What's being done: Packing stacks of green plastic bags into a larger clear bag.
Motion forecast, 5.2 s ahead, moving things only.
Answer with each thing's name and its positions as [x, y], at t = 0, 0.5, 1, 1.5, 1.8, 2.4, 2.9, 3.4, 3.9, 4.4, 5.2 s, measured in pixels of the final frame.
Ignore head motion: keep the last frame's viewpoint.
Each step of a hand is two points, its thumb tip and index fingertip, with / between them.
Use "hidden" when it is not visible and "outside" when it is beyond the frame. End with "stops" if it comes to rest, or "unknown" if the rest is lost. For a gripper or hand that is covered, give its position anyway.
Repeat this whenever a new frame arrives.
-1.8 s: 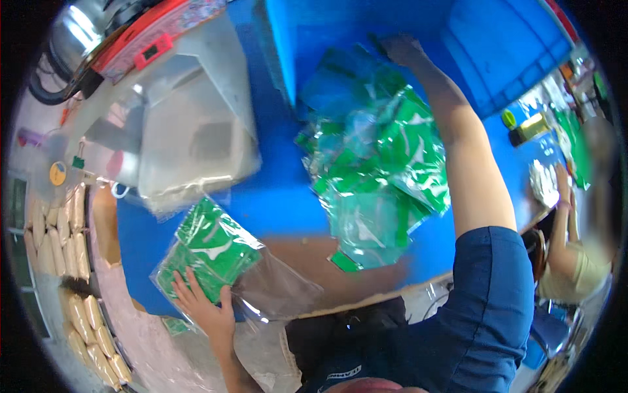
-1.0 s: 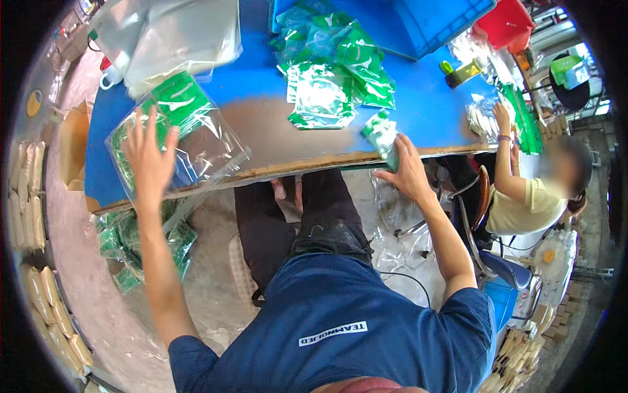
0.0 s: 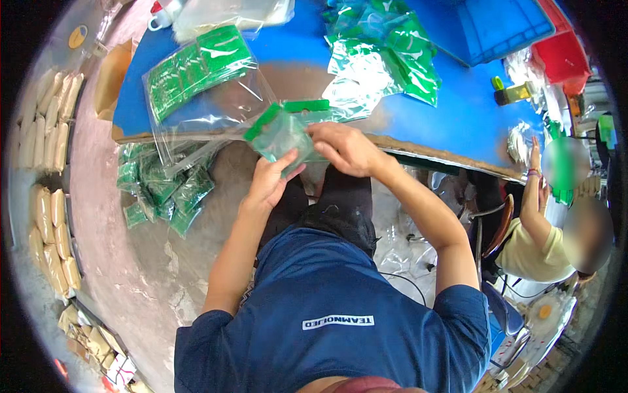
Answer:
stack of green plastic bags: [282, 138] [271, 142] [293, 129] [285, 133] [301, 136] [308, 144] [294, 141] [299, 152] [300, 138] [294, 137] [295, 142]
pile of loose green plastic bags: [378, 54] [378, 54] [378, 54] [378, 54] [388, 49] [403, 56] stops
left hand: [292, 150]/[292, 141] [281, 163]/[276, 151] [290, 146]/[301, 139] [288, 151]/[289, 141] [299, 154]/[299, 142] [313, 162]/[312, 151] [296, 163]/[302, 144] [302, 173]/[306, 153] [298, 157]/[297, 143] [298, 157]/[304, 140] [290, 166]/[291, 148]
right hand: [320, 143]/[317, 126] [359, 138]/[351, 119] [320, 131]/[322, 130] [333, 137]/[337, 116] [366, 86]/[387, 66] [343, 137]/[338, 119] [345, 126]/[341, 120] [330, 131]/[347, 103] [350, 124]/[352, 106] [342, 126]/[329, 134] [365, 147]/[377, 121]

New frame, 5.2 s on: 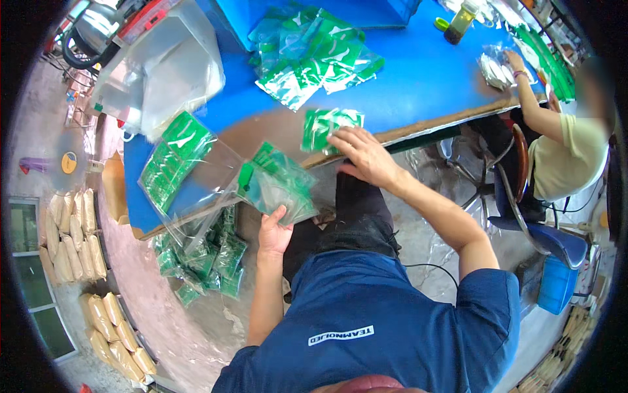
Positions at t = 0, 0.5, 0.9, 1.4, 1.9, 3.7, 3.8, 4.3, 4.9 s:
stack of green plastic bags: [278, 185] [275, 188] [275, 196] [266, 196] [275, 188] [273, 188] [276, 192] [251, 200] [277, 188]
pile of loose green plastic bags: [312, 54] [312, 54] [301, 51] [291, 61] stops
left hand: [280, 208]/[278, 191] [276, 211]/[273, 192] [278, 221]/[274, 202] [272, 222]/[270, 201] [277, 212]/[274, 195] [278, 215]/[278, 192] [292, 217]/[284, 193] [258, 230]/[252, 207] [254, 206]/[276, 190]
right hand: [338, 160]/[335, 132] [330, 66]/[337, 48] [313, 107]/[309, 79] [340, 160]/[317, 143] [298, 156]/[308, 139] [317, 211]/[288, 209] [317, 212]/[283, 197] [305, 167]/[294, 148] [304, 222]/[280, 201]

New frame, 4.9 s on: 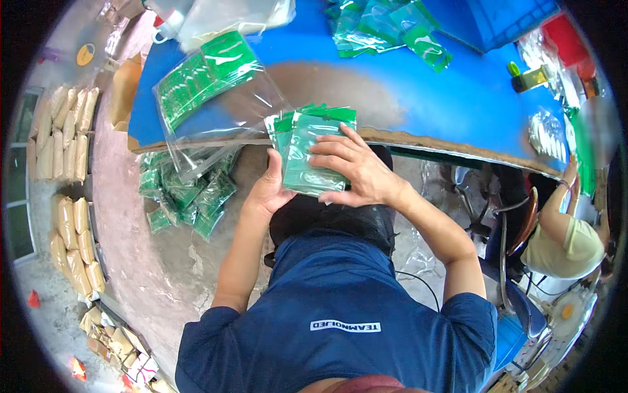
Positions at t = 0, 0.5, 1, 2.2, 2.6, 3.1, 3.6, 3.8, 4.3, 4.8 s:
stack of green plastic bags: [312, 148] [308, 153] [350, 187] [321, 142] [306, 156] [323, 156] [298, 143] [297, 145] [302, 145] [315, 164]
left hand: [281, 158]/[305, 149] [307, 182]/[309, 157] [311, 189]/[340, 173] [316, 174]/[316, 151] [302, 187]/[311, 164] [324, 184]/[325, 159] [307, 168]/[306, 147] [297, 164]/[302, 143] [324, 176]/[314, 152] [323, 194]/[316, 166]
right hand: [327, 193]/[313, 163] [383, 77]/[411, 59] [361, 152]/[359, 147] [369, 127]/[371, 111] [376, 103]/[408, 85] [360, 81]/[378, 54] [332, 116]/[348, 117] [328, 151]/[349, 148] [313, 150]/[323, 115] [339, 114]/[355, 80]

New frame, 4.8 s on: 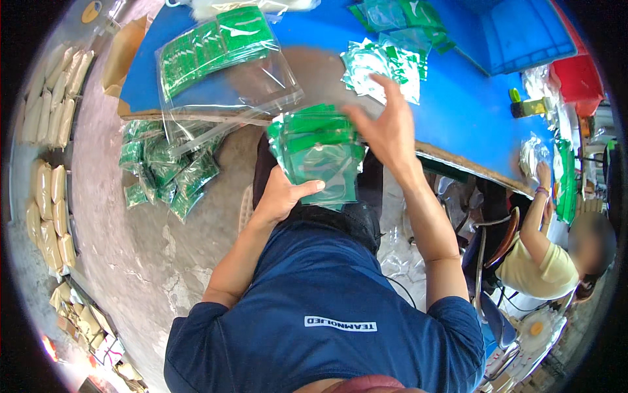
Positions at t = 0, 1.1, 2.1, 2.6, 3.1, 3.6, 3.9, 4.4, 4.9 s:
stack of green plastic bags: [318, 152] [295, 129] [273, 154] [311, 129] [305, 133] [316, 134] [332, 151] [335, 71] [325, 72]
left hand: [322, 184]/[318, 154] [288, 165]/[290, 142] [262, 184]/[279, 158] [306, 159]/[307, 135] [310, 152]/[312, 133] [336, 166]/[327, 138] [337, 180]/[334, 147] [330, 107]/[317, 58] [328, 102]/[302, 37]
right hand: [353, 106]/[376, 76] [366, 93]/[379, 80] [326, 120]/[325, 91] [354, 108]/[360, 94] [388, 83]/[391, 81] [333, 139]/[340, 118] [350, 101]/[346, 89] [338, 114]/[375, 49] [327, 111]/[358, 57]

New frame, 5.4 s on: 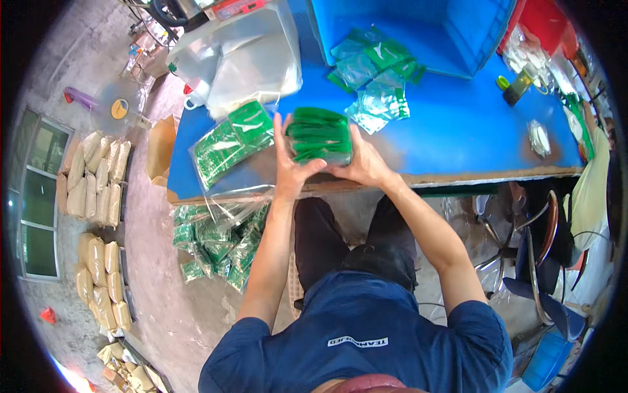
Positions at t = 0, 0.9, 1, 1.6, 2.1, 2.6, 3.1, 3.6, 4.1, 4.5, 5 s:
stack of green plastic bags: [319, 136] [331, 142] [329, 145] [330, 142] [342, 138] [344, 156] [343, 184] [339, 173] [337, 173] [347, 185] [365, 198]
left hand: [327, 161]/[279, 114] [322, 133]/[317, 128] [321, 134]/[317, 130] [338, 152]/[322, 131] [341, 168]/[326, 135] [345, 181]/[331, 141] [336, 202]/[335, 163] [324, 192]/[324, 169] [327, 194]/[324, 167] [345, 205]/[340, 177] [345, 188]/[324, 167]
right hand: [329, 174]/[341, 124] [335, 168]/[345, 128] [334, 170]/[343, 129] [334, 173]/[343, 131] [364, 148]/[367, 121] [381, 139]/[394, 135] [369, 183]/[364, 164] [376, 153]/[382, 154] [358, 174]/[362, 174] [370, 168]/[382, 143] [360, 203]/[357, 178]

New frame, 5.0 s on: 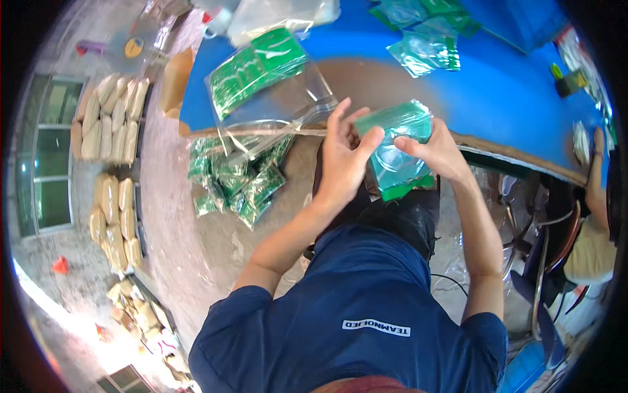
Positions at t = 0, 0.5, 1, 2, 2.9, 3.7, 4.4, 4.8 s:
large clear bag with green bags inside: [268, 90] [268, 90] [268, 90] [270, 89] [282, 85] [327, 94] [341, 94] [349, 103]
stack of green plastic bags: [397, 147] [375, 149] [379, 143] [365, 105] [316, 120] [321, 85] [347, 100] [345, 103]
left hand: [377, 132]/[355, 105] [346, 126]/[338, 110] [241, 140]/[244, 113] [298, 87]/[294, 83] [300, 77]/[297, 74] [382, 72]/[372, 55] [308, 81]/[298, 82] [325, 71]/[323, 63]
right hand: [392, 152]/[390, 123] [362, 161]/[370, 127] [393, 126]/[388, 119] [358, 83]/[360, 83] [307, 92]/[303, 95] [380, 75]/[352, 66] [328, 85]/[312, 92] [365, 76]/[383, 94]

